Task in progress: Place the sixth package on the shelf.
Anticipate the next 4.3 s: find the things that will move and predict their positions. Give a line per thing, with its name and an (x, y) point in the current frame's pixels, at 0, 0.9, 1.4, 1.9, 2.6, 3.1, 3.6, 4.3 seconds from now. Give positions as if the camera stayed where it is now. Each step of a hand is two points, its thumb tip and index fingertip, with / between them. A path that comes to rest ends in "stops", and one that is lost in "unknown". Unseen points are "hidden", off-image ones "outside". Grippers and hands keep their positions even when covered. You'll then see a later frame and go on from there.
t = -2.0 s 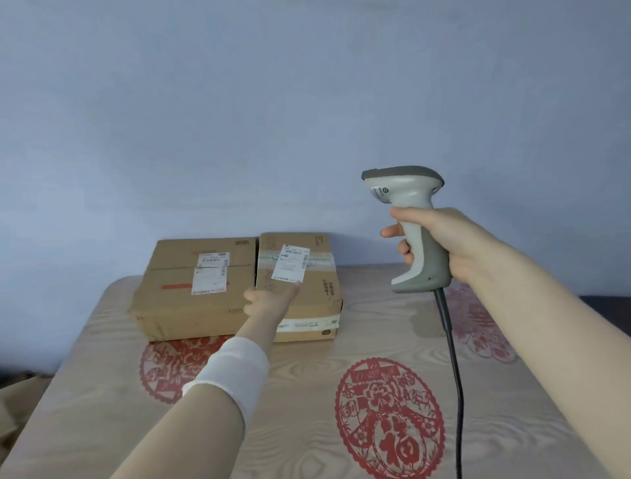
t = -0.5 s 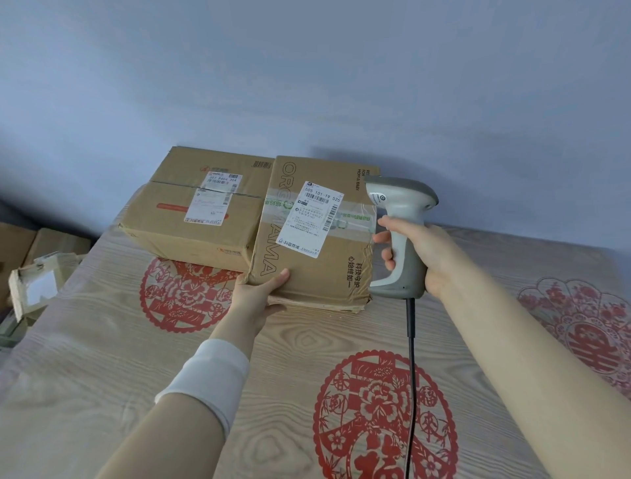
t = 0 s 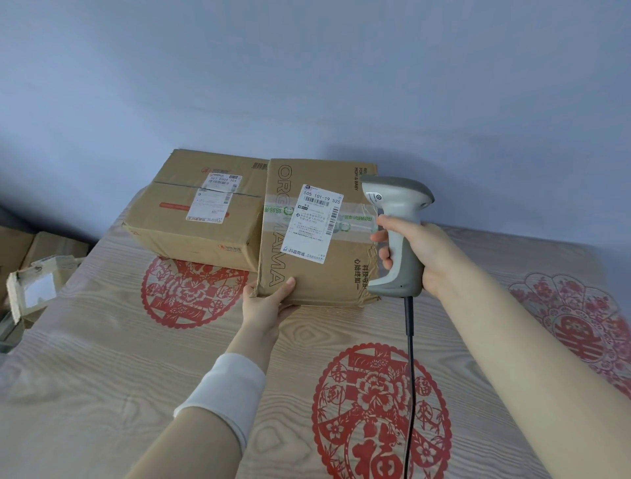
grey barcode scanner: (400, 233) (478, 314) (524, 283) (521, 273) (552, 234) hidden hidden hidden
cardboard box with green-printed tape: (317, 231) (320, 188) (322, 162) (332, 155) (314, 140) outside hidden hidden
left hand: (294, 282)/(274, 277) (290, 292)/(261, 290) (282, 281)/(252, 277) (288, 275)/(254, 271) (264, 269)/(232, 266) outside unknown
right hand: (373, 219)/(374, 227) (411, 273)/(417, 297) (416, 215)/(415, 274) (415, 215)/(425, 275) (450, 172)/(437, 194) unknown

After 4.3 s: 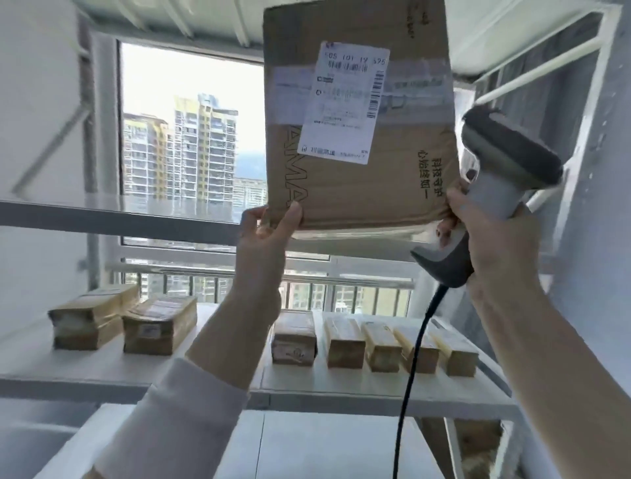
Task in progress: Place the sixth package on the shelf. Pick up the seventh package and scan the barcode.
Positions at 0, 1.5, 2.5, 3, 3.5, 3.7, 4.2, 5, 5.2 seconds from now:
grey barcode scanner: (493, 193) (235, 153) (234, 152) (243, 158) (244, 159) (246, 158) (322, 178) hidden hidden
cardboard box with green-printed tape: (360, 119) (174, 180) (186, 180) (197, 181) (201, 182) (200, 180) (203, 182) hidden hidden
left hand: (297, 202)/(282, 205) (153, 135)/(155, 148) (187, 172)/(176, 150) (199, 175)/(190, 159) (203, 176)/(194, 159) (201, 175)/(187, 148) (282, 159)/(278, 154) outside outside
right hand: (443, 188)/(455, 184) (216, 143)/(226, 154) (217, 163)/(233, 158) (227, 168)/(240, 165) (231, 169)/(243, 166) (232, 161)/(246, 163) (303, 171)/(318, 180) unknown

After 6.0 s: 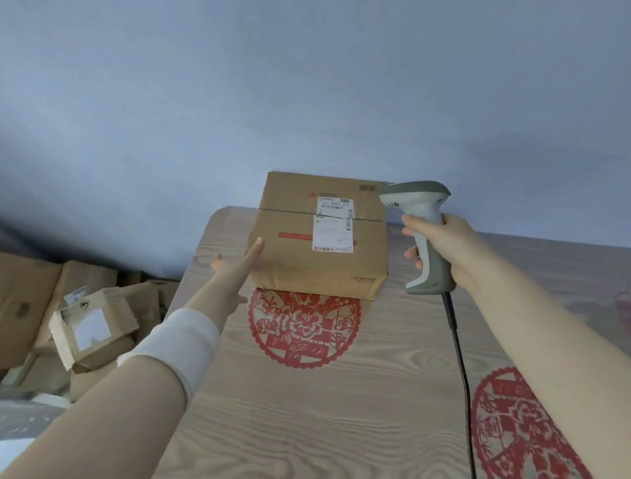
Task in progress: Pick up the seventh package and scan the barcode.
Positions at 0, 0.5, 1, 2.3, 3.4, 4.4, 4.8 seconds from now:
grey barcode scanner: (424, 233) (404, 243) (410, 238) (409, 227) (454, 223) hidden hidden
cardboard box with red stripe: (320, 233) (319, 233) (319, 229) (316, 217) (311, 192) (411, 236) (427, 235)
left hand: (266, 241)/(217, 255) (275, 239)/(268, 249) (265, 249)/(264, 253) (256, 255)/(266, 256) (235, 276)/(232, 237) (301, 451)/(274, 304) (310, 478)/(280, 314)
right hand: (400, 217)/(405, 224) (385, 228)/(389, 233) (388, 221)/(392, 227) (389, 207)/(397, 216) (420, 196)/(430, 203) unknown

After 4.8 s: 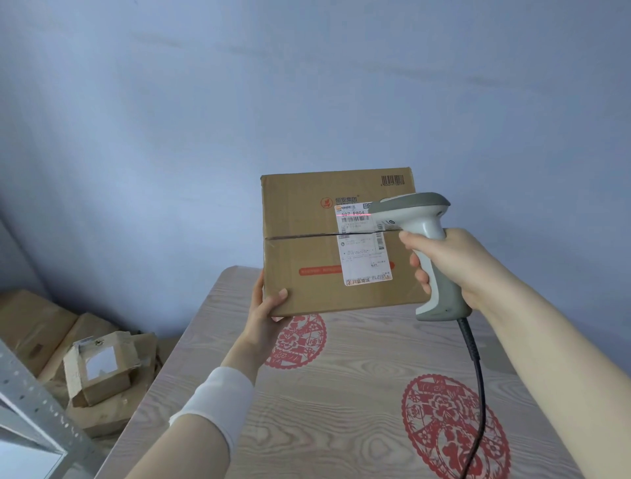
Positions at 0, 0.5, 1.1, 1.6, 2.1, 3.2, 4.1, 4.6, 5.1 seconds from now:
grey barcode scanner: (428, 253) (430, 250) (342, 221) hidden hidden hidden hidden hidden hidden
cardboard box with red stripe: (341, 241) (333, 237) (92, 190) hidden hidden hidden hidden hidden hidden
left hand: (291, 296)/(280, 271) (279, 290)/(271, 266) outside unknown
right hand: (398, 235)/(411, 262) (399, 230)/(405, 253) (303, 193)/(313, 211) unknown

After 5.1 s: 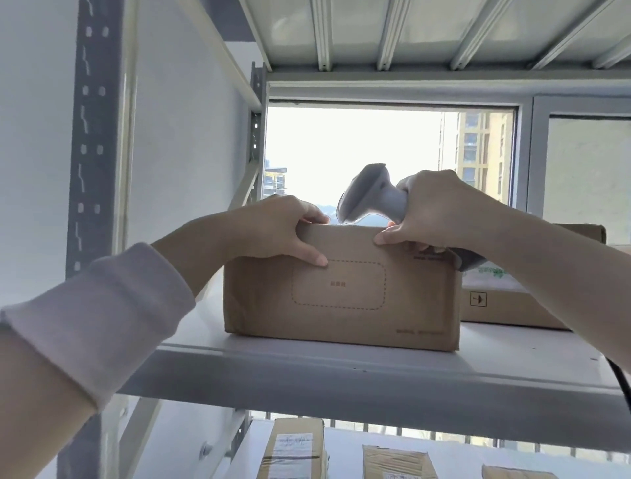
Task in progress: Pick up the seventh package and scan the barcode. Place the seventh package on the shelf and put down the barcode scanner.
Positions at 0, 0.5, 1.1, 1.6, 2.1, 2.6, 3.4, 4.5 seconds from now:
grey barcode scanner: (399, 209) (388, 220) (386, 221) (431, 200) outside hidden hidden hidden
cardboard box with red stripe: (342, 286) (338, 276) (338, 273) (336, 271) (336, 271) hidden hidden hidden
left hand: (328, 260)/(332, 218) (324, 254)/(327, 226) (325, 253)/(329, 229) (349, 227)/(352, 200) outside unknown
right hand: (370, 239)/(398, 223) (367, 235)/(387, 231) (365, 238)/(386, 226) (392, 202)/(414, 203) outside unknown

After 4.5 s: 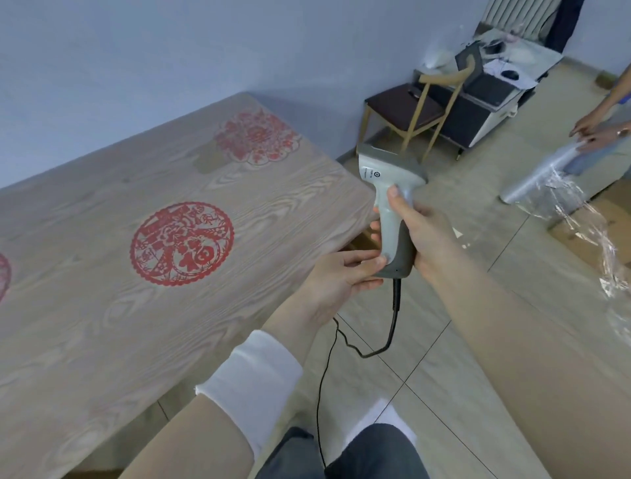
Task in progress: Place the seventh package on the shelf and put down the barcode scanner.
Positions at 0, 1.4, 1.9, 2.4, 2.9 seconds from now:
grey barcode scanner: (392, 209) (474, 120) (453, 134) (428, 164) (384, 208)
left hand: (382, 259)/(386, 255) (482, 145)/(480, 149) (468, 151)/(463, 157) (444, 177)/(437, 185) (394, 219)/(389, 224)
right hand: (387, 186)/(375, 207) (471, 108)/(457, 125) (447, 124)/(442, 136) (423, 158)/(419, 165) (379, 204)/(380, 208)

